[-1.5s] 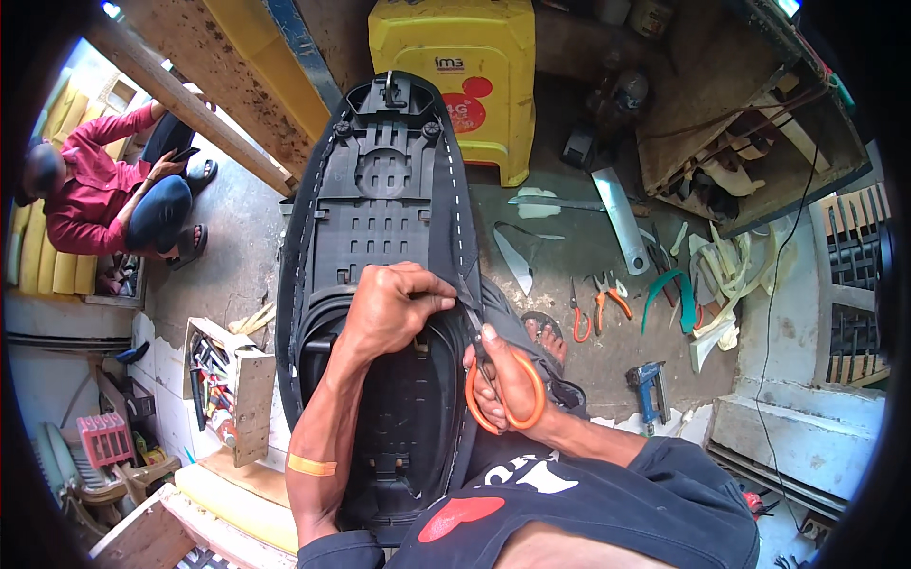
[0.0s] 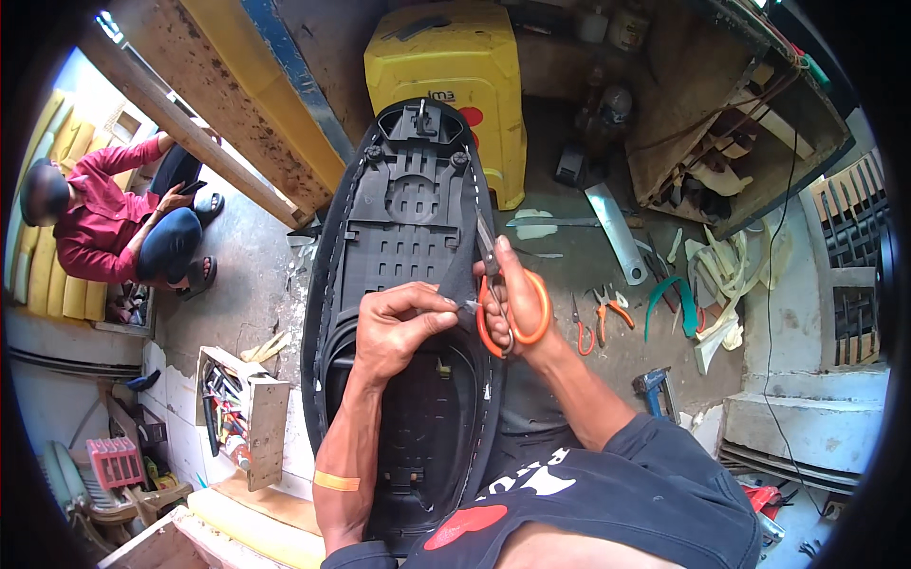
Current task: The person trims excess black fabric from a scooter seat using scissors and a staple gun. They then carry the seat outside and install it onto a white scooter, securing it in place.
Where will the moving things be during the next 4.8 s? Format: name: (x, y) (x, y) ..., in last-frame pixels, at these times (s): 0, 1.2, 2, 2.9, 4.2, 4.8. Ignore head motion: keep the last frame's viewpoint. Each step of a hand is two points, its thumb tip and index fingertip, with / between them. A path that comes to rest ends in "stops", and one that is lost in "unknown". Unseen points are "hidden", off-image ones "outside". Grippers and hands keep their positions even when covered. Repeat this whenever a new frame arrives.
black scooter seat: (406, 306) (413, 298) (420, 284) (454, 274) (488, 307) (510, 319)
large orange-handled scissors: (503, 289) (533, 243) (557, 205) (608, 292) (636, 319) (659, 328)
long black fabric offcut: (463, 296) (472, 300) (474, 292) (562, 247) (599, 309) (657, 357)
left hand: (449, 320)/(447, 308) (454, 364)/(456, 343) (452, 384)/(456, 372) (582, 266)/(564, 279) (620, 363)/(606, 363) (672, 419)/(656, 419)
right hand: (507, 247)/(475, 284) (537, 195)/(495, 233) (548, 170)/(513, 212) (600, 280)/(568, 307) (642, 293)/(612, 321) (668, 300)/(637, 330)

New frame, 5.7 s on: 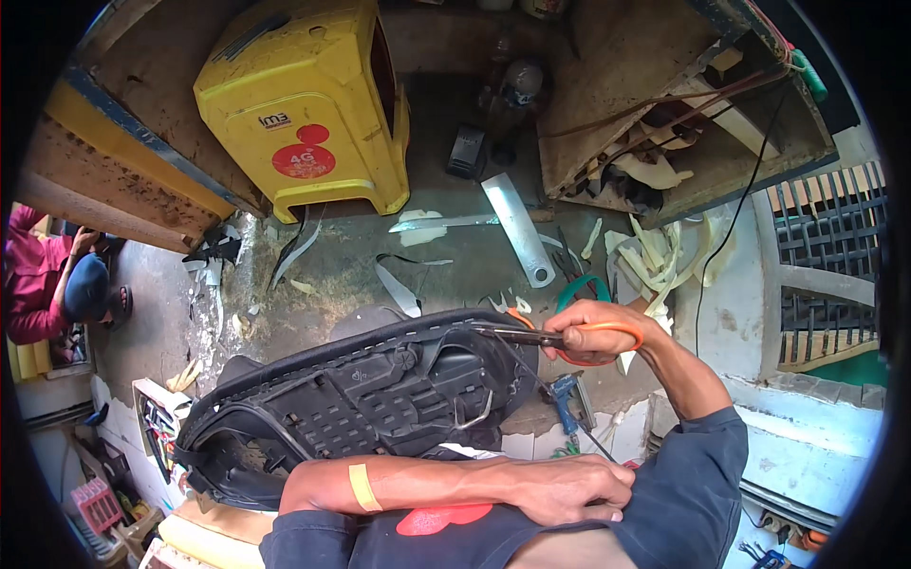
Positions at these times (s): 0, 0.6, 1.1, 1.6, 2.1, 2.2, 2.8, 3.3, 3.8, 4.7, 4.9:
black scooter seat: (363, 405) (363, 405) (301, 430) (243, 358) (254, 370) (256, 367) (263, 377) (267, 381) (266, 417) (259, 433) (264, 422)
large orange-handled scissors: (569, 339) (566, 292) (499, 342) (494, 362) (488, 387) stops
blue pneumatic staple gun: (568, 400) (568, 400) (568, 400) (568, 400) (568, 400) (568, 400) (568, 400) (568, 395) (540, 381) (393, 469) (402, 464)
long black fabric offcut: (595, 444) (147, 242) hidden hidden hidden hidden hidden hidden hidden hidden hidden
left hand: (618, 526)/(598, 514) (131, 287)/(131, 278) (253, 377)/(249, 377) (198, 351)/(175, 354) (203, 277)/(195, 291) (205, 273)/(198, 285) (210, 269)/(202, 284) (215, 295)/(219, 290) (210, 378)/(207, 354) (213, 410)/(215, 378) (211, 399)/(208, 369)
right hand: (568, 337)/(560, 359) (553, 300)/(550, 295) (471, 320)/(462, 318) (422, 251)/(412, 234) (349, 364)/(355, 330) (339, 417)/(338, 393) (335, 443)/(335, 436) (549, 379)/(571, 360) (541, 381)/(554, 373) (416, 471)/(417, 455) (428, 471)/(430, 451)

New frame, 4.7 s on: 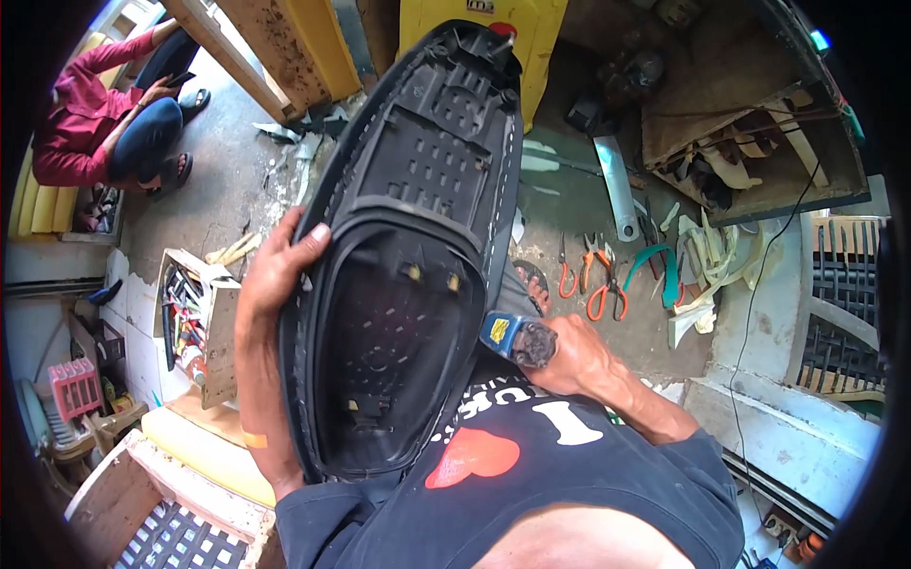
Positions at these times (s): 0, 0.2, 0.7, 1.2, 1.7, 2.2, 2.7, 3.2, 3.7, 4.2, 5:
black scooter seat: (410, 249) (410, 241) (415, 246) (403, 264) (418, 272) (406, 253) (262, 202) (376, 245) (372, 250) (374, 255) (389, 249)
blue pneumatic staple gun: (524, 341) (527, 341) (599, 317) (600, 326) (600, 326) (600, 326) (600, 326) (595, 326) (551, 299) (507, 278) (600, 342)
short black fabric strip: hidden hidden hidden (318, 467) (221, 497) stops
left hand: (329, 228)/(327, 209) (323, 221)/(312, 205) (290, 379)/(293, 364) (312, 470)/(325, 472) (238, 483)/(234, 460) (234, 335)/(244, 311) (112, 181)/(143, 154) (276, 174)/(306, 183) (274, 185)/(301, 188) (281, 188)/(301, 178) (304, 411)/(309, 396)
right hand: (529, 360)/(532, 342) (537, 365)/(540, 344) (584, 321)/(602, 311) (594, 62)/(567, 64) (597, 145)/(597, 123) (582, 193)/(560, 167) (449, 343)/(413, 273) (579, 334)/(607, 315) (549, 320)/(544, 285) (524, 298)/(519, 275) (586, 317)/(600, 311)

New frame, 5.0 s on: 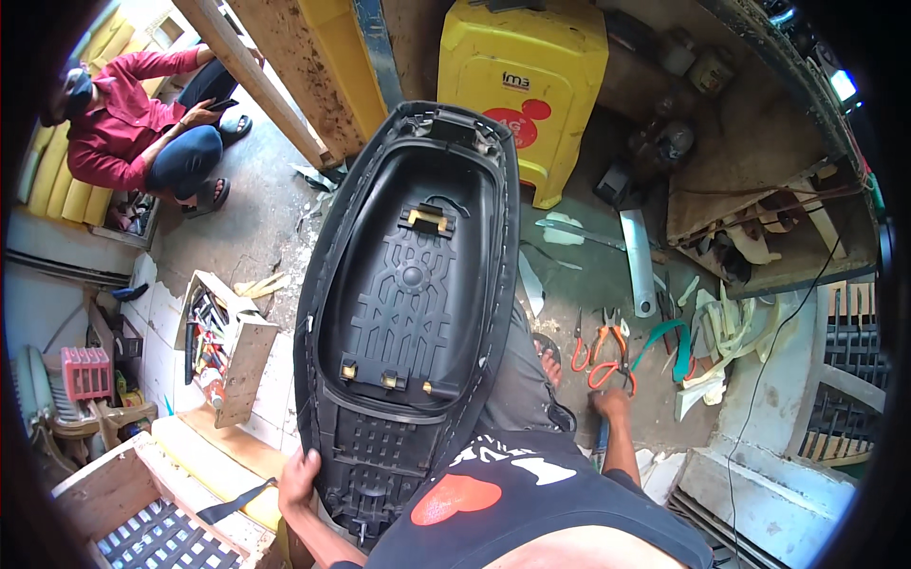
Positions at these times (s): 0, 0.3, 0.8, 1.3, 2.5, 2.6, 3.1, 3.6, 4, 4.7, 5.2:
black scooter seat: (410, 313) (422, 303) (378, 364) (400, 364) (370, 385) (376, 375) (427, 356) hidden hidden hidden hidden
left hand: (315, 453)/(320, 438) (310, 492)/(332, 489) (190, 460)/(192, 433) (212, 455)/(224, 428) (233, 496)/(238, 476) (235, 489)/(241, 469) (233, 434)/(246, 421) (136, 420)/(157, 387) (48, 230)/(65, 179) unknown
right hand: (594, 386)/(609, 381) (571, 131)/(543, 139) (617, 200)/(582, 181) (353, 404)/(344, 348) (387, 275)/(395, 268) (504, 212)/(511, 221) (613, 233)/(597, 254) unknown

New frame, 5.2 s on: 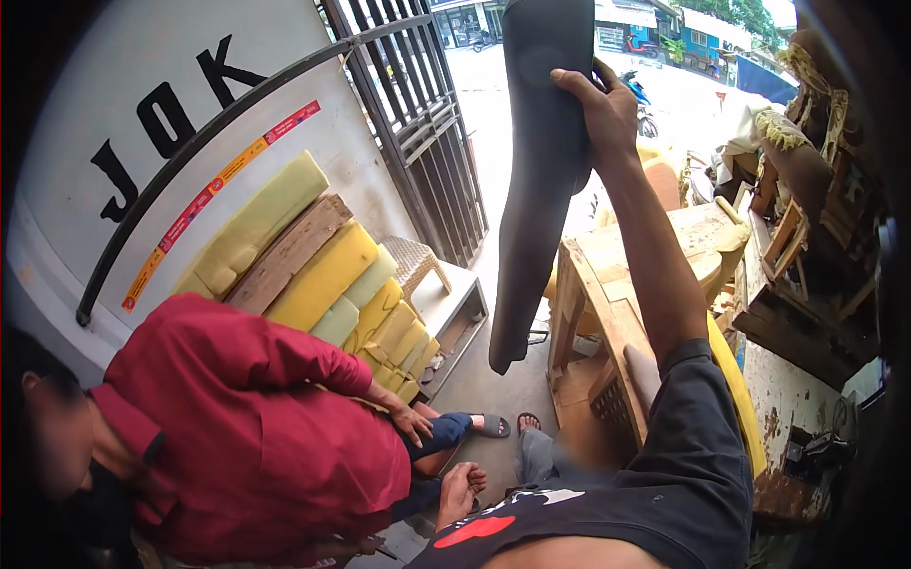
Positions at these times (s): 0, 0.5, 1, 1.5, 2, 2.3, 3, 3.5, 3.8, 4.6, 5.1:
black scooter seat: (544, 164) (493, 107) (500, 102) (520, 94) (516, 80) (510, 61) (489, 77) (511, 66) (519, 70) (571, 83) (581, 97)
left hand: (467, 463)/(474, 466) (434, 239)/(441, 242) (456, 178)/(460, 181) (509, 148)/(513, 150) (491, 107)/(495, 109) (495, 89)/(500, 90) (481, 92)/(482, 96) (496, 68)/(501, 69) (505, 71)/(510, 74) (575, 82)/(574, 88) (582, 94)/(577, 98)
right hand: (561, 75)/(568, 61) (491, 80)/(504, 71) (498, 102)/(515, 96) (518, 106)/(529, 97) (518, 87)/(523, 83) (518, 71)/(520, 66) (510, 81)/(511, 85) (523, 65)/(525, 70) (525, 64)/(530, 68) (564, 78)/(563, 82) (569, 90)/(565, 94)

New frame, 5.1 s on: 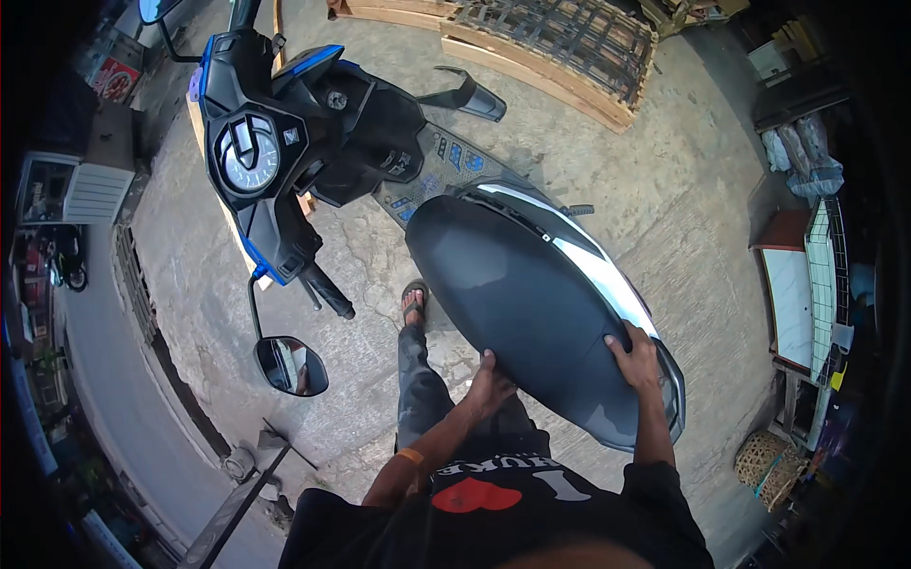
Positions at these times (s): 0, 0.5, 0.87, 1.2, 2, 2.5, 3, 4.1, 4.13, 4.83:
black scooter seat: (527, 316) (525, 313) (532, 321) (534, 319) (540, 315) (551, 312) (574, 339) (560, 333) stops
left hand: (489, 348)/(507, 354) (460, 324)/(476, 335) (412, 270)/(432, 276) (428, 270)/(440, 280) (421, 217)/(418, 216) (485, 208)/(479, 194) (558, 290)/(569, 261) (614, 423)/(603, 408) (609, 423)/(595, 410) (703, 351)/(692, 358)
right hand: (609, 337)/(628, 323) (615, 347)/(627, 345) (626, 342)/(637, 345) (628, 343)/(634, 343) (593, 348)/(617, 332) (620, 369)/(641, 360) (634, 418)/(653, 416) (667, 466)/(661, 467) (667, 467)/(661, 469) (741, 279)/(734, 280)

